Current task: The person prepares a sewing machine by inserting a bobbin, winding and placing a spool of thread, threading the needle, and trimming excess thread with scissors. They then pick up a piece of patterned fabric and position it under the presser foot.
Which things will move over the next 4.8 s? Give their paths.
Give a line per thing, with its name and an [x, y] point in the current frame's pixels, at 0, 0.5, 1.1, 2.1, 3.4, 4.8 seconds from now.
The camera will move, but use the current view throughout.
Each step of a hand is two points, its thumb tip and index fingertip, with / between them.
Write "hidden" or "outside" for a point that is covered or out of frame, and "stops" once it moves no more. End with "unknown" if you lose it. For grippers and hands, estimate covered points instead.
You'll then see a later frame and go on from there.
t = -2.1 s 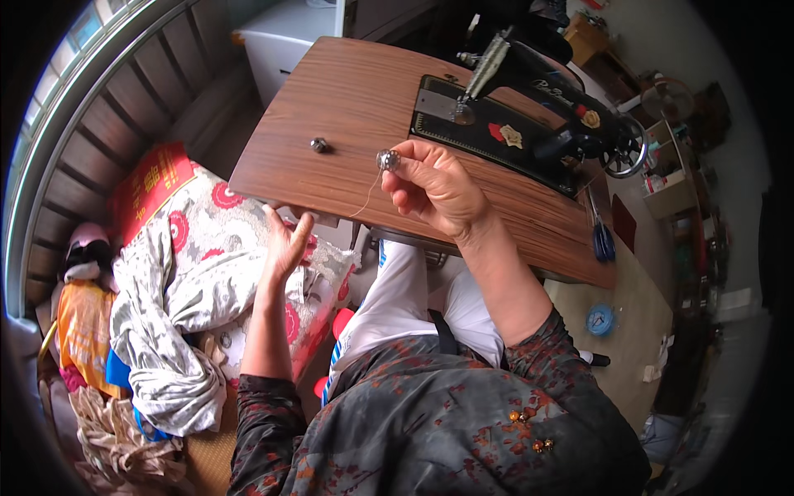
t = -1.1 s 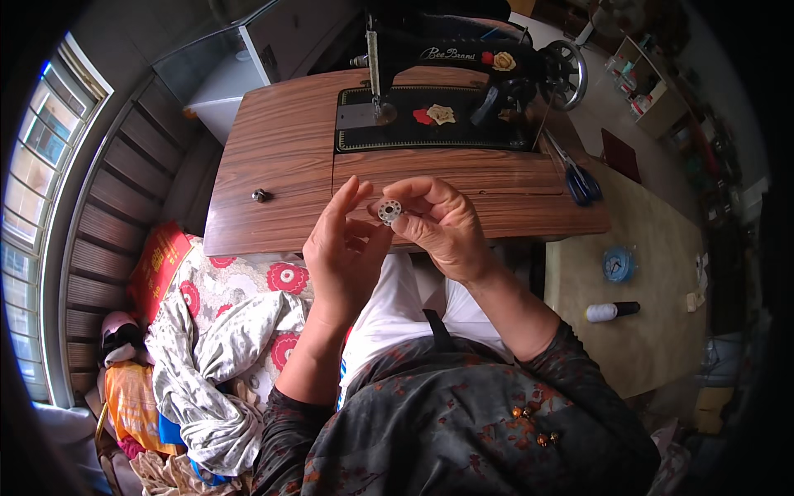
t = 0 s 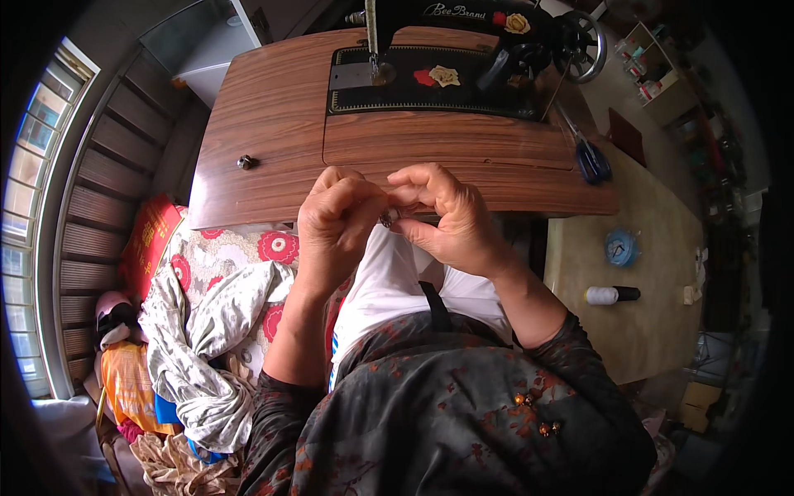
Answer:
small metal bobbin: [388, 217] [394, 211] [387, 199] [375, 216] [398, 182] [412, 188]
metal bobbin case: [246, 162] [246, 162] [246, 162] [246, 162] hidden [386, 191]
left hand: [384, 202]/[381, 197] [382, 208]/[379, 210] [384, 208]/[375, 212] [361, 205]/[361, 206] [255, 154]/[243, 159] [382, 197]/[384, 168]
right hand: [393, 225]/[391, 183] [402, 208]/[397, 191] [402, 198]/[395, 188] [383, 223]/[378, 208] [406, 192]/[407, 173] [422, 197]/[424, 182]

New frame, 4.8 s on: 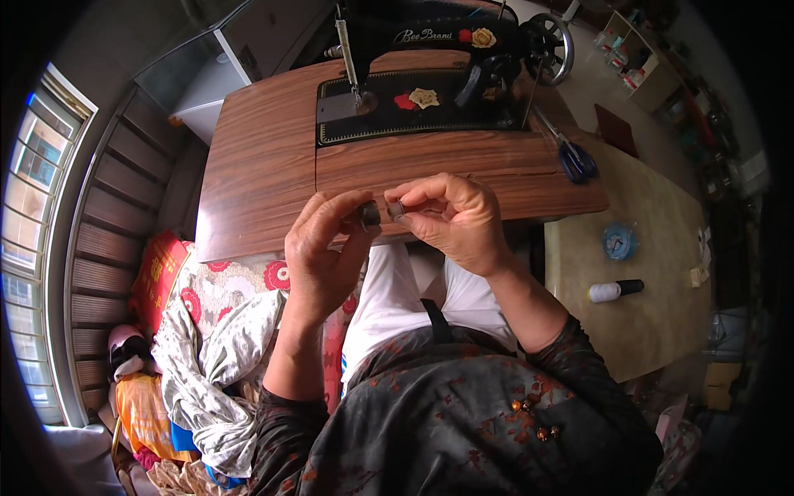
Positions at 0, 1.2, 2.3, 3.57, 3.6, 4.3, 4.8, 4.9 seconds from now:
metal bobbin case: [370, 215] [391, 219] [395, 210] [403, 205] [403, 206] [396, 228] [383, 239] [381, 242]
left hand: [369, 221]/[368, 193] [378, 232]/[379, 208] [388, 233]/[389, 196] [403, 217]/[401, 228] [402, 218]/[399, 229] [377, 225]/[371, 232] [384, 230]/[373, 242] [381, 231]/[371, 244]
right hand: [406, 217]/[406, 203] [401, 228]/[397, 212] [398, 219]/[402, 200] [413, 215]/[414, 194] [412, 216]/[413, 195] [409, 232]/[402, 215] [411, 247]/[409, 221] [411, 247]/[409, 222]

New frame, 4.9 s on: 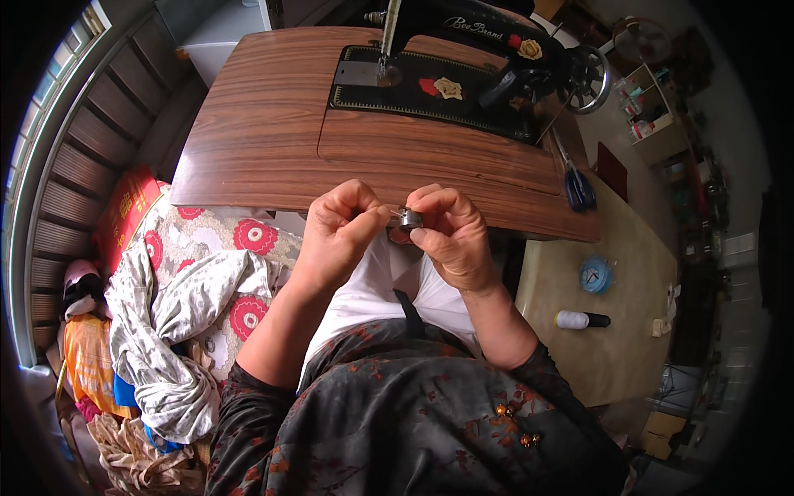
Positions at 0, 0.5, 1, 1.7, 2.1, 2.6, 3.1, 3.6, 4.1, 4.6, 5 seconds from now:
metal bobbin case: [408, 219] [400, 238] [417, 234] [373, 265] [329, 258] hidden hidden hidden hidden hidden hidden
left hand: [384, 209]/[370, 221] [382, 202]/[386, 203] [379, 217]/[389, 201] [358, 267]/[382, 234] [317, 259]/[326, 248] [367, 206]/[380, 203] [389, 198]/[399, 199] [402, 189]/[409, 192] [406, 190]/[410, 192] [411, 191]/[411, 193] [408, 196]/[404, 195]
right hand: [414, 234]/[419, 207] [414, 242]/[406, 216] [425, 243]/[416, 215] [392, 251]/[396, 243] [407, 235]/[407, 217] [445, 233]/[417, 191] [440, 237]/[426, 213] [443, 246]/[426, 223] [445, 245]/[426, 224] [443, 250]/[427, 226] [437, 241]/[421, 219]

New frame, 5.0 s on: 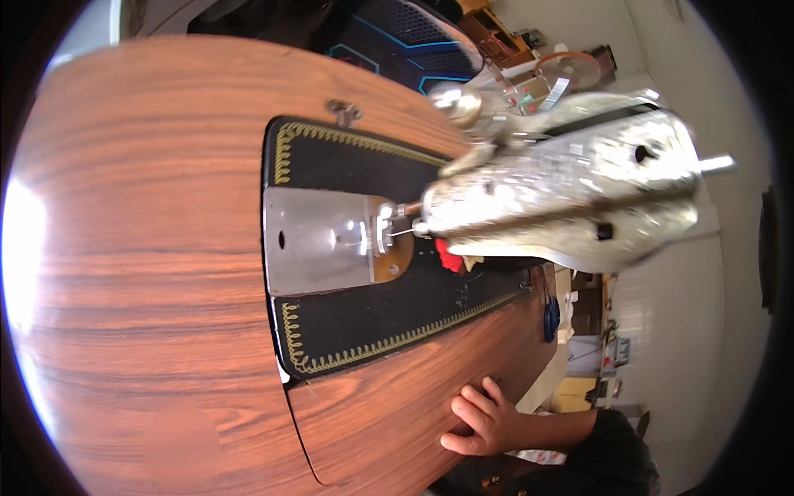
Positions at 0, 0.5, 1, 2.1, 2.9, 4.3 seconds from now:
white thread spool: [514, 385] [514, 385] [514, 385] [514, 385] [602, 390] [547, 452]
left hand: [357, 343]/[339, 324] [347, 421]/[328, 386] [367, 483]/[358, 473] [556, 443]/[546, 430] [567, 413]/[570, 412] [647, 366]/[639, 383]
right hand: [450, 443]/[437, 438] [442, 435]/[429, 423] [426, 441]/[419, 428] [503, 378]/[526, 386] [606, 399]/[611, 364] [562, 464]/[522, 430]

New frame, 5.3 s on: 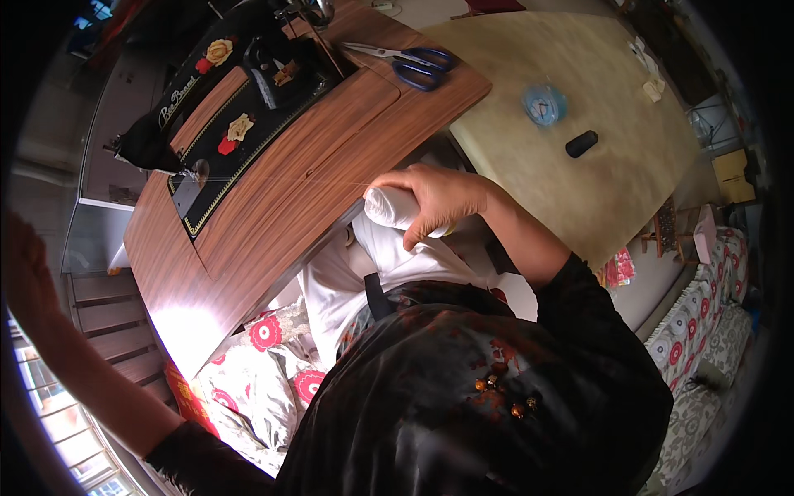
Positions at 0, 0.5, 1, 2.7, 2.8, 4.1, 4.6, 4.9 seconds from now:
white thread spool: [399, 210] [414, 202] [444, 211] [500, 194] [500, 194] [482, 199] [461, 239] [463, 234]
right hand: [412, 249]/[374, 202] [425, 229]/[400, 192] [443, 231]/[436, 204] [505, 200]/[484, 188] [505, 200]/[483, 188] [497, 209]/[450, 192] [472, 255]/[417, 238] [462, 241]/[433, 231]

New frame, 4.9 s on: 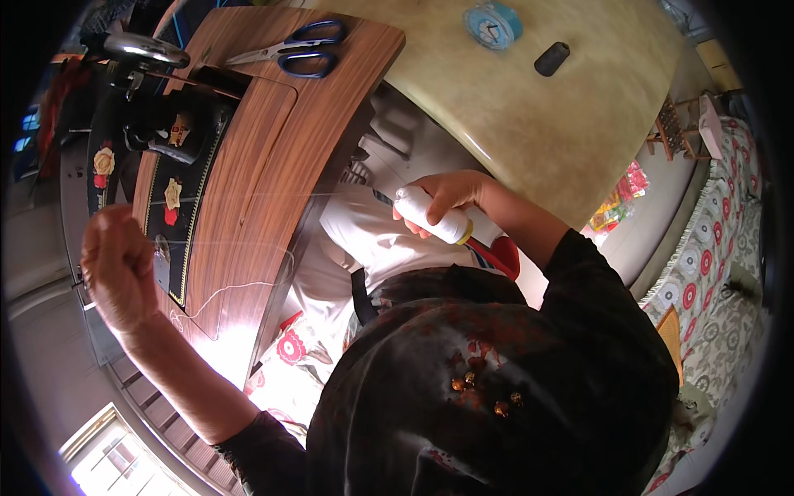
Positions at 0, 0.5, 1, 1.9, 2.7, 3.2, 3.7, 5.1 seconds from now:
white thread spool: [433, 215] [435, 192] [427, 179] hidden hidden hidden hidden hidden
left hand: [110, 212]/[125, 207] [118, 206]/[93, 177] [393, 162]/[382, 76] [314, 104]/[329, 46] [300, 44]/[316, 3] unknown
right hand: [431, 227]/[400, 218] [424, 197]/[420, 184] [427, 189]/[429, 175] [403, 206]/[402, 196] [396, 221]/[397, 213] [397, 234]/[397, 227] [412, 213]/[417, 207] [372, 255]/[371, 249]

